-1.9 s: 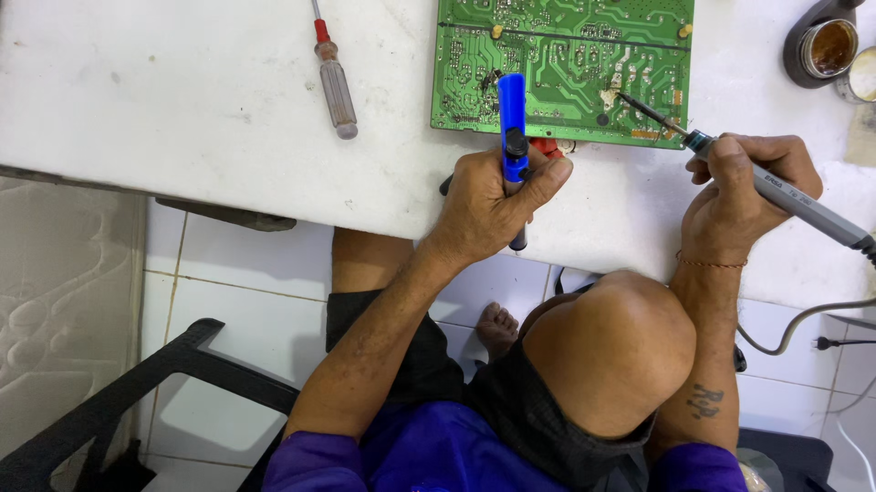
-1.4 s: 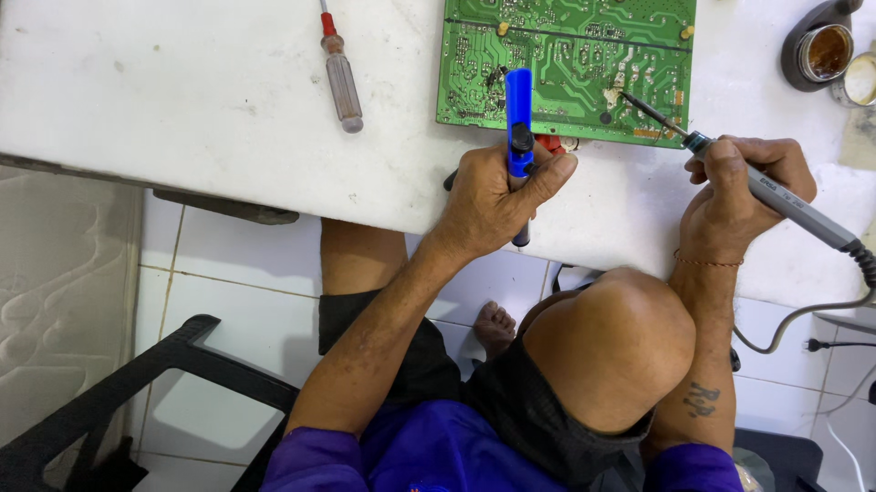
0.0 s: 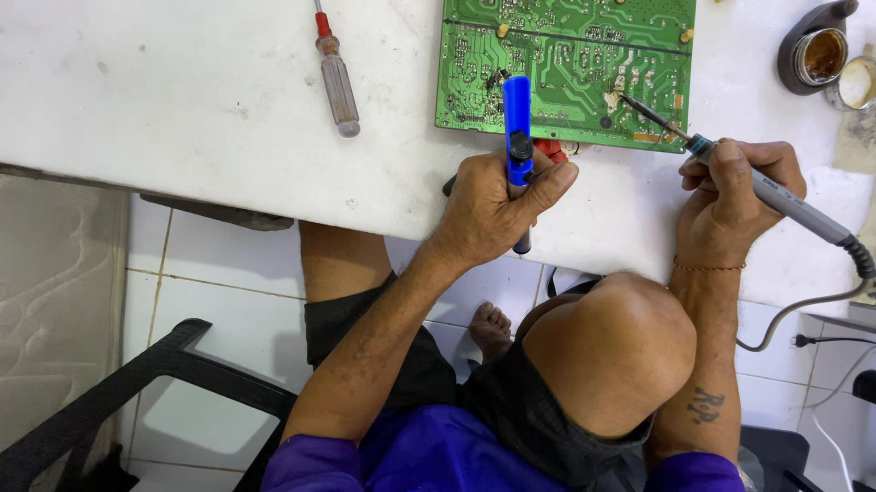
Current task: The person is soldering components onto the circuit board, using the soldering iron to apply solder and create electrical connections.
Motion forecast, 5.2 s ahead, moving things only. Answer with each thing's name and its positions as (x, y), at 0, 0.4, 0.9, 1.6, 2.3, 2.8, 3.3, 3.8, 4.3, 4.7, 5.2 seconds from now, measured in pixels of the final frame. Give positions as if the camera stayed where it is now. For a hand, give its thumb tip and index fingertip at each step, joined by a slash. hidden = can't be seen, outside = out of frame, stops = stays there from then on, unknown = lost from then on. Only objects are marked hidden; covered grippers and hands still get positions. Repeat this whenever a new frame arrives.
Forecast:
blue and silver desoldering pump: (519, 164) (521, 164) (508, 161) (563, 106) (560, 126) stops
left hand: (567, 171)/(546, 200) (567, 172)/(548, 198) (557, 158)/(554, 180) (617, 97)/(601, 99) (599, 98)/(593, 106) stops

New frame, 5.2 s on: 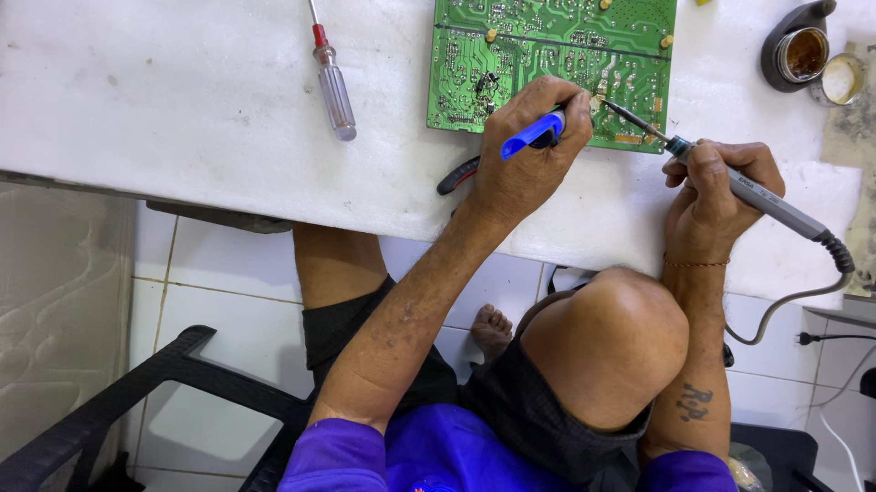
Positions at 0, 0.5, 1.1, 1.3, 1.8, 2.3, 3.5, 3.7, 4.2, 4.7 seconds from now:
grey soldering iron: (732, 180) (717, 187) (693, 195) (693, 195) (697, 195) (698, 195) (685, 196) (684, 195) (687, 193) (697, 195)
right hand: (702, 150)/(710, 167) (691, 157)/(705, 167) (670, 170)/(684, 177) (670, 168)/(685, 176) (672, 165)/(685, 173) (668, 169)/(682, 172) (664, 172)/(680, 179) (663, 172)/(680, 175) (664, 169)/(679, 173) (671, 168)/(686, 173)

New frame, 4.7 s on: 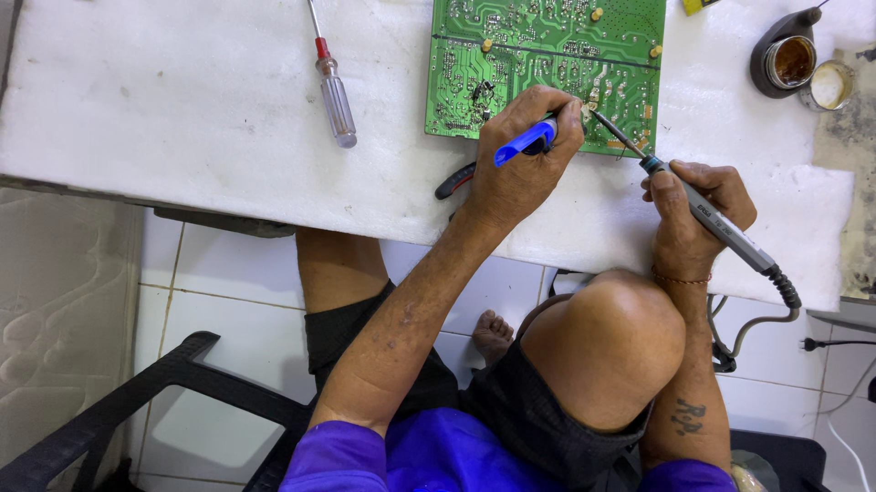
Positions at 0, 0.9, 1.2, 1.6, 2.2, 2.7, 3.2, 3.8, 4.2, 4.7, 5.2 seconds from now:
grey soldering iron: (688, 198) (694, 192) (695, 190) (696, 186) (694, 188) (696, 187) (698, 189) (708, 189) stops
right hand: (663, 172)/(677, 177) (671, 168)/(684, 169) (673, 162)/(686, 165) (675, 158)/(688, 161) (673, 160)/(685, 165) (674, 161)/(686, 164) (677, 161)/(688, 165) (685, 163)/(696, 163) stops

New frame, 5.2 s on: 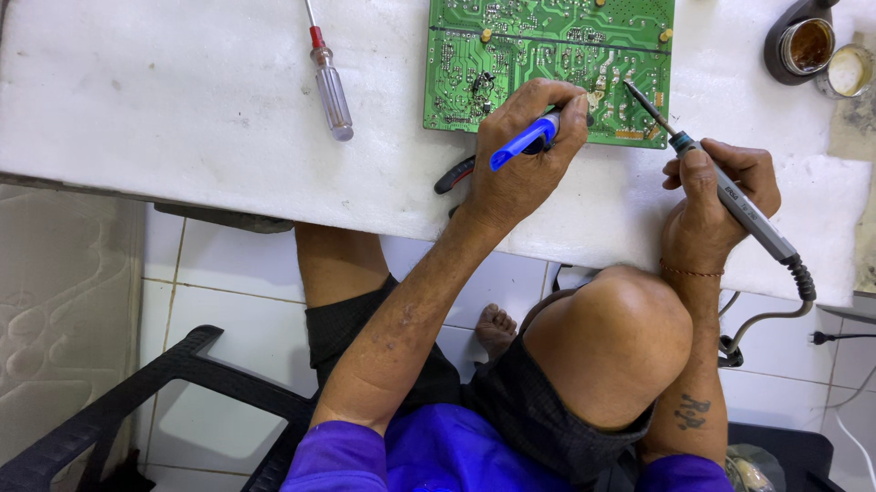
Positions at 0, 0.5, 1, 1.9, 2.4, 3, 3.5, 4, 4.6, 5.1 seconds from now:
blue and silver desoldering pump: (543, 128) (540, 129) (541, 129) (538, 135) (539, 134) (539, 134) (538, 135) (536, 133) (534, 85) (557, 13)
left hand: (581, 104)/(580, 103) (577, 103)/(578, 104) (577, 106)/(579, 106) (577, 107)/(578, 104) (578, 109)/(577, 104) (577, 109)/(576, 104) (577, 110)/(577, 103) (578, 107)/(577, 102) (584, 64)/(578, 71) (611, 13)/(608, 13)

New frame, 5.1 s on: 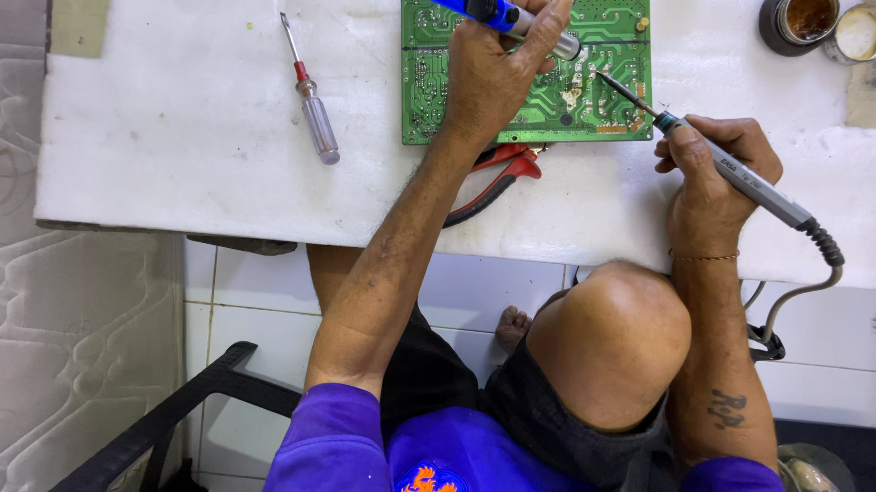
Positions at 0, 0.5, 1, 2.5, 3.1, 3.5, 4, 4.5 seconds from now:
grey soldering iron: (713, 157) (752, 114) (755, 118) (750, 117) (737, 119) stops
blue and silver desoldering pump: (512, 19) (519, 30) (528, 34) stops
left hand: (562, 13)/(564, 12) (569, 23)/(563, 48) (577, 31)/(567, 60) (572, 34)/(568, 32) (556, 26)/(556, 43) stops
right hand: (680, 130)/(686, 129) (716, 100)/(709, 91) (718, 96)/(715, 104) (713, 96)/(711, 107) (696, 102)/(689, 103) stops

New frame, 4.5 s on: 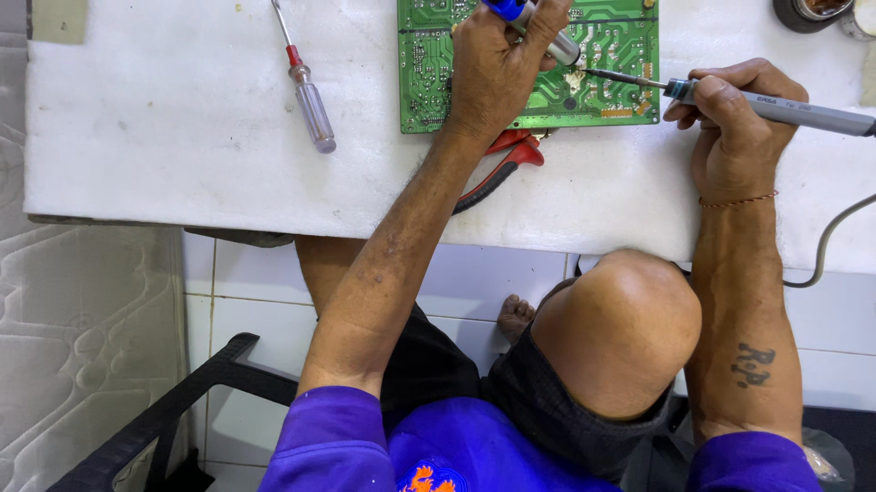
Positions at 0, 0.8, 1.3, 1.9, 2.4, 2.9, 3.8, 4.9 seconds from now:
grey soldering iron: (745, 102) (737, 103) (745, 105) (749, 107) (745, 104) (727, 146) (704, 153) (706, 152)
blue and silver desoldering pump: (527, 18) (457, 19) (462, 60) (551, 20) (556, 33) stops
left hand: (562, 6)/(558, 24) outside outside/(492, 47) outside/(540, 12) outside/(559, 11) (545, 5)/(567, 20) (539, 12)/(553, 49) (538, 15)/(534, 52)
right hand: (703, 85)/(696, 89) (692, 86)/(688, 92) (700, 85)/(700, 97) (704, 92)/(703, 96) (712, 92)/(710, 95) (688, 121)/(693, 117) (662, 129)/(673, 121) (665, 130)/(677, 120)

